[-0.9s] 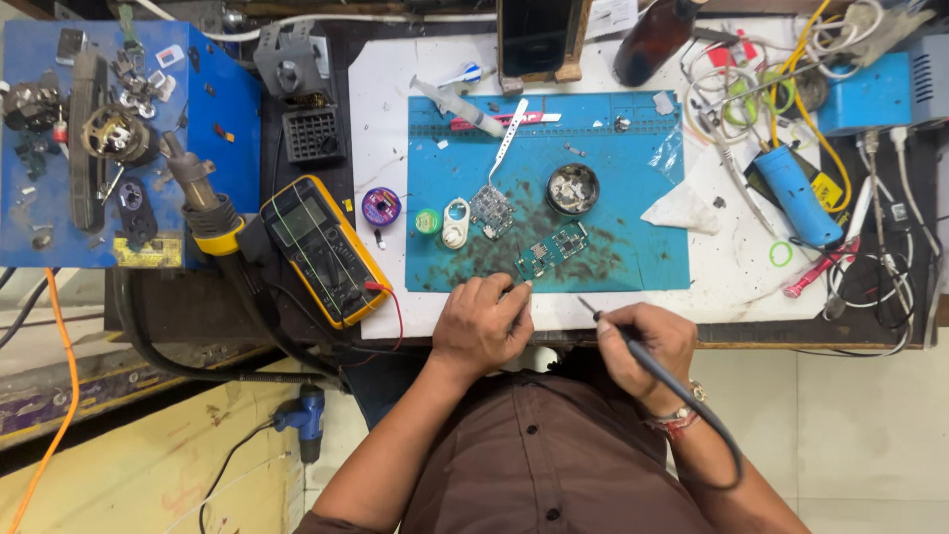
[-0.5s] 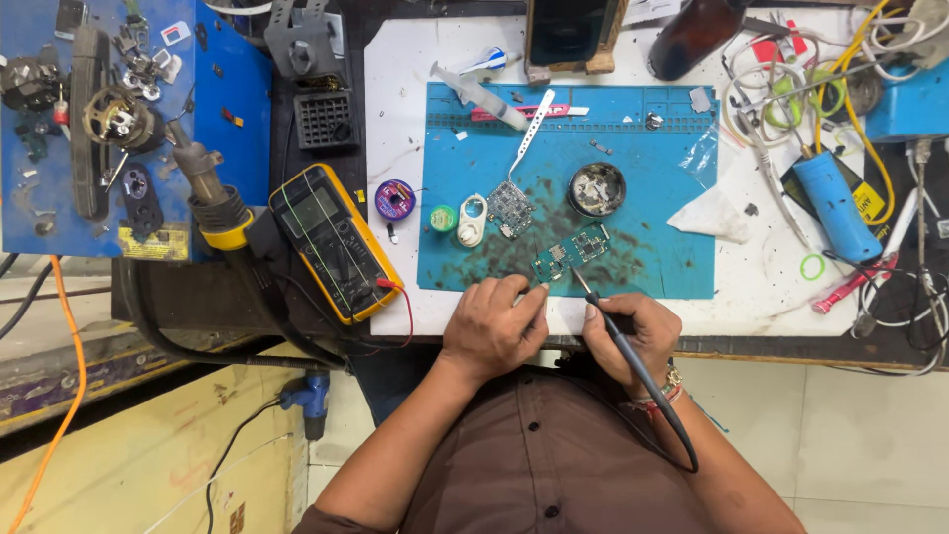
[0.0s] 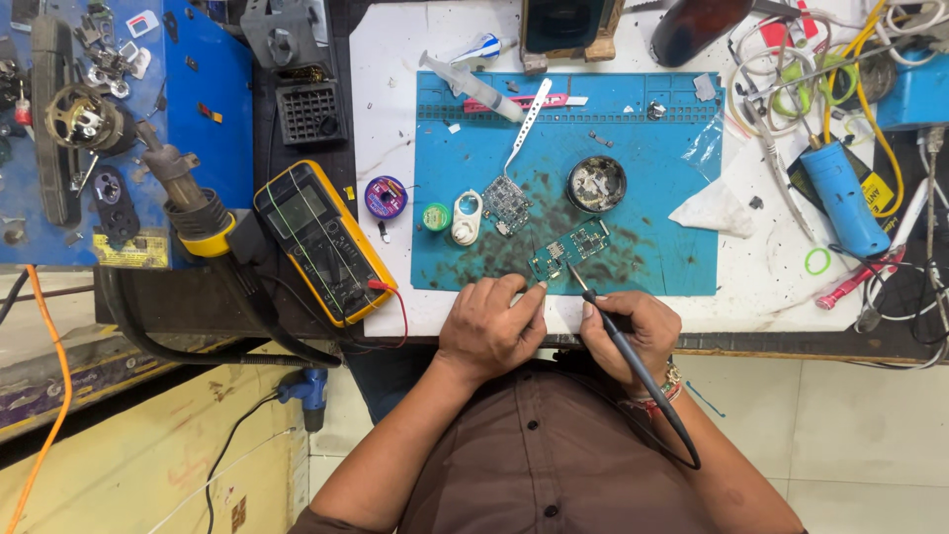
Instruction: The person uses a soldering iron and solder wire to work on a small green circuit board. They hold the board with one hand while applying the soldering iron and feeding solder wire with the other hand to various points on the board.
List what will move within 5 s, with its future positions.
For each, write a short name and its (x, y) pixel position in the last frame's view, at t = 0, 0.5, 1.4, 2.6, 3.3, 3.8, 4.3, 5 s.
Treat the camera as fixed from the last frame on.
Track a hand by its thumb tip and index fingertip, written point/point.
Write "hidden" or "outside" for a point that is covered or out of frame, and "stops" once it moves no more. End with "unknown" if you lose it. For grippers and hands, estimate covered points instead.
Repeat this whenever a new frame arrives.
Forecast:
soldering iron with dark handle: (617, 335) (615, 333) (625, 353) (607, 326) (611, 337) stops
small green circuit board: (569, 249) (569, 249) (558, 277) (566, 263) (559, 262) stops
left hand: (539, 307)/(541, 286) (538, 305)/(538, 284) (524, 284)/(535, 250) (542, 303)/(547, 272) stops

